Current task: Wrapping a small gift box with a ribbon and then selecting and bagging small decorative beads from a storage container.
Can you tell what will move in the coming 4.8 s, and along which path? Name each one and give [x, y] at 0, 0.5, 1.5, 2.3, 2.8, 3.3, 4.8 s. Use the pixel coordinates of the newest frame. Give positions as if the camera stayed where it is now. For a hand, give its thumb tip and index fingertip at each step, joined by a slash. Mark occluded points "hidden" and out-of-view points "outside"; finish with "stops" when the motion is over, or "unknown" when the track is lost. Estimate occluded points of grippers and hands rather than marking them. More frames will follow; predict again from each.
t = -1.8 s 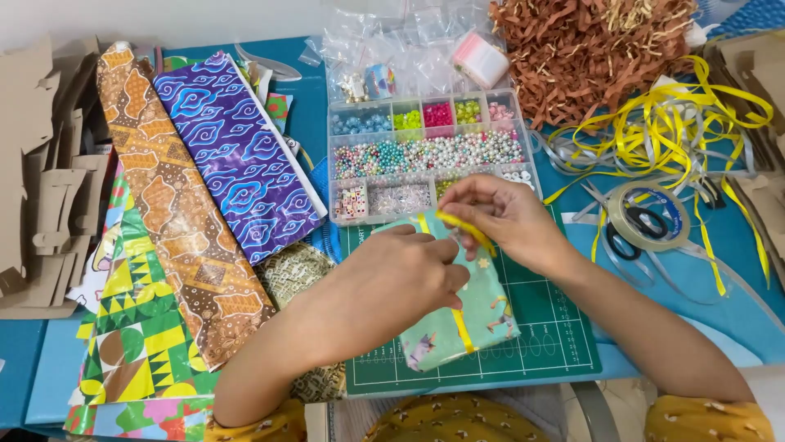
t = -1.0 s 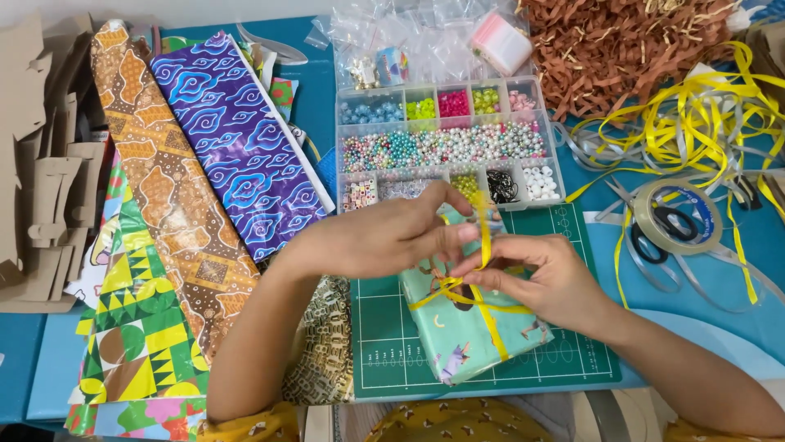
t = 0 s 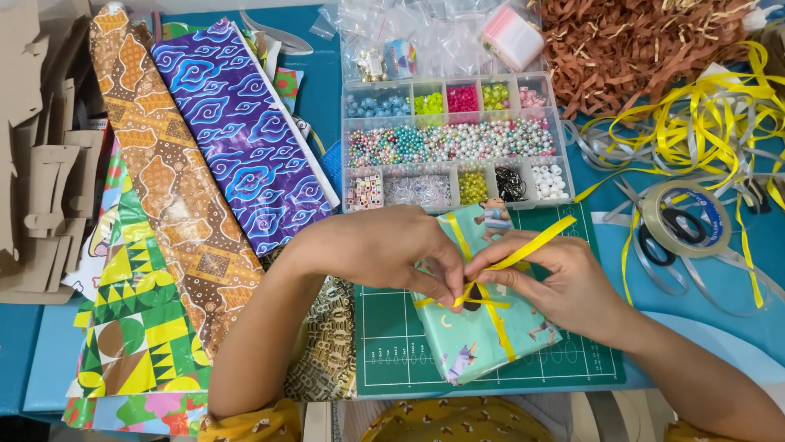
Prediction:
yellow ribbon piece: [476, 282] [472, 271] [464, 267] [477, 284] [478, 275] [477, 273] [475, 281]
left hand: [456, 309]/[458, 304] [453, 263]/[451, 261] [435, 243]/[436, 236] [466, 219]/[465, 220] [435, 213]/[423, 227] [411, 217]/[402, 237] [424, 281]/[419, 280]
right hand: [484, 274]/[467, 271] [483, 273]/[463, 268] [487, 290]/[463, 293] [503, 323]/[491, 312] [516, 316]/[506, 303] [535, 288]/[489, 269] [516, 314]/[486, 279]

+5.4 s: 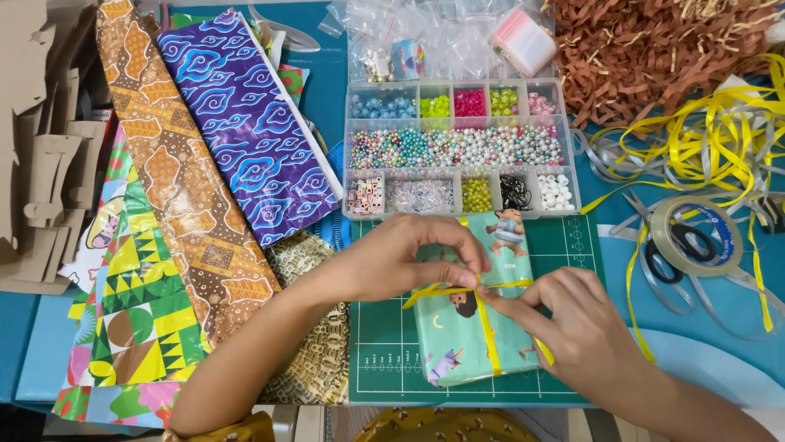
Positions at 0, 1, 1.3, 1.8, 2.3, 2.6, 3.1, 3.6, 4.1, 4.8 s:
yellow ribbon piece: [476, 289] [487, 298] [491, 291] [495, 289] [495, 294] [497, 297] [489, 297] [487, 293] [486, 285] [487, 295]
left hand: [477, 282]/[479, 278] [476, 290]/[493, 297] [484, 292]/[491, 289] [485, 289]/[491, 288] [486, 290]/[490, 290] [488, 293]/[493, 289] [485, 284]/[483, 286] [482, 278]/[481, 280] [478, 273]/[483, 275] [481, 284]/[483, 291]
right hand: [513, 342]/[485, 290] [528, 299]/[502, 303] [523, 290]/[508, 274] [509, 312]/[516, 285] [506, 292]/[520, 291] [517, 306]/[508, 306] [505, 308]/[506, 308] [483, 319]/[477, 323] [485, 310]/[477, 311] [491, 287]/[498, 286]

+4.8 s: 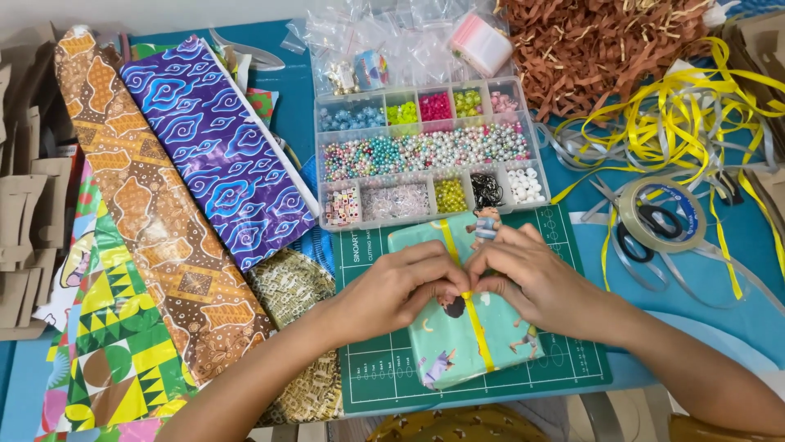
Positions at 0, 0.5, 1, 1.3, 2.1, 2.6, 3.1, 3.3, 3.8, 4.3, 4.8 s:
yellow ribbon piece: [467, 292] [471, 283] [468, 278] [466, 278] [465, 287] [467, 276] [457, 280] [454, 281] [451, 283] stops
left hand: [459, 282]/[462, 289] [464, 294]/[450, 267] [465, 293]/[447, 261] [462, 290]/[445, 260] [456, 283]/[446, 257] [463, 281]/[451, 261] [455, 277]/[452, 249] [458, 280]/[452, 247] [454, 265]/[439, 249] [451, 267]/[434, 260] [456, 267]/[440, 258]
right hand: [471, 284]/[477, 282] [471, 274]/[467, 270] [474, 274]/[468, 267] [472, 284]/[463, 276] [475, 271]/[467, 280] [470, 288]/[487, 280] [467, 287]/[486, 290] [468, 279]/[488, 290] [473, 312]/[473, 306] [474, 307]/[515, 326] [479, 308]/[522, 329]

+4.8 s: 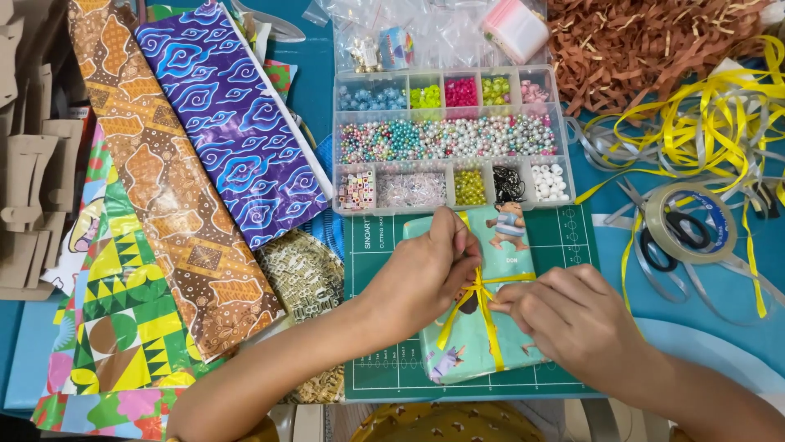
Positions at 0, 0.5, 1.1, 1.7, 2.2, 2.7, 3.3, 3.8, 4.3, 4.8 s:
left hand: [475, 260]/[459, 250] [473, 265]/[461, 248] [466, 246]/[450, 245] [460, 236]/[459, 215] [409, 271]/[393, 270] [444, 295]/[459, 285] [443, 333]/[435, 282] [441, 297]/[437, 286] [448, 325]/[450, 281] [442, 323]/[424, 282]
right hand: [496, 304]/[540, 330] [503, 306]/[533, 323] [517, 309]/[534, 325] [506, 378]/[527, 302] [568, 269]/[563, 243] [512, 293]/[495, 280] [532, 274]/[526, 268] [490, 291]/[494, 283] [506, 305]/[490, 291] [532, 286]/[539, 274]

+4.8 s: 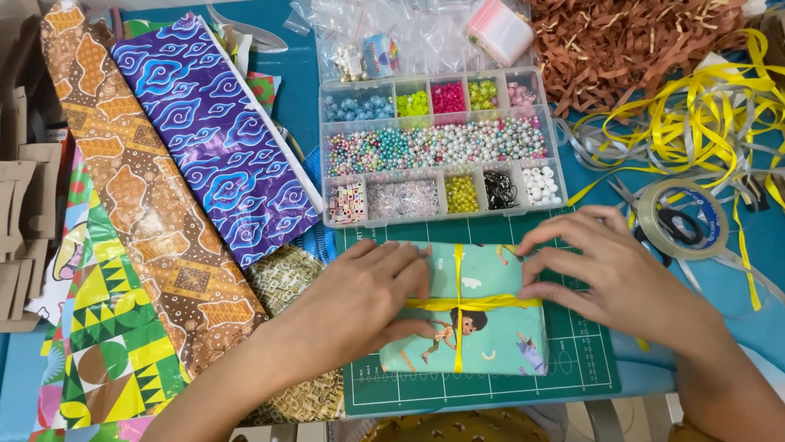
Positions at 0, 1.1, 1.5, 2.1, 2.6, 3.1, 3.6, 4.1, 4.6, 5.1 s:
mint green wrapped gift box: [461, 308] [458, 310] [458, 307] [373, 214] [223, 121] [241, 130] [243, 122] stops
yellow ribbon piece: [460, 303] [227, 77] stops
stack of patterned wrapping papers: [166, 226] [155, 227] [111, 235] [137, 232] [136, 232] [131, 228] stops
left hand: [435, 337]/[415, 296] [257, 238]/[272, 201] [187, 290]/[179, 241] [235, 232]/[211, 189] [242, 217]/[159, 198] [215, 226]/[154, 198] [208, 201]/[176, 159] [309, 77]/[298, 55] [283, 20]/outside [295, 32]/[275, 22]
right hand: [524, 295]/[530, 283] [514, 412]/[458, 291] [497, 373]/[469, 286] [439, 292]/[396, 195] [276, 176]/[236, 95] [297, 183]/[253, 106] [402, 346]/[373, 310] [423, 371]/[377, 311] [429, 355]/[391, 308] [438, 353]/[397, 306]

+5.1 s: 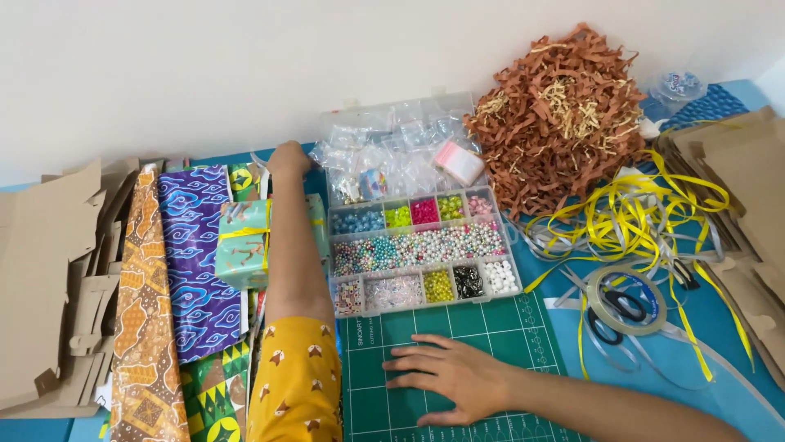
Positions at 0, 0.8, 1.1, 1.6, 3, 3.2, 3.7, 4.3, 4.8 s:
small clear plastic bag: hidden hidden hidden [339, 139] [455, 355] [458, 357] [454, 355] [456, 347] [450, 359]
left hand: [312, 164]/[297, 157] [378, 149]/[367, 142] [356, 186]/[353, 149] [358, 153]/[341, 131] [470, 376]/[475, 349] [468, 380]/[474, 354] [465, 375]/[476, 353] [456, 363]/[471, 340] [453, 362]/[469, 342]
right hand: [417, 427]/[384, 385] [411, 422]/[382, 384] [411, 421]/[383, 385] [412, 422]/[384, 384] [496, 400]/[460, 367] [477, 405]/[464, 374] [476, 395]/[442, 366] [460, 361]/[462, 355] [464, 362]/[459, 356]

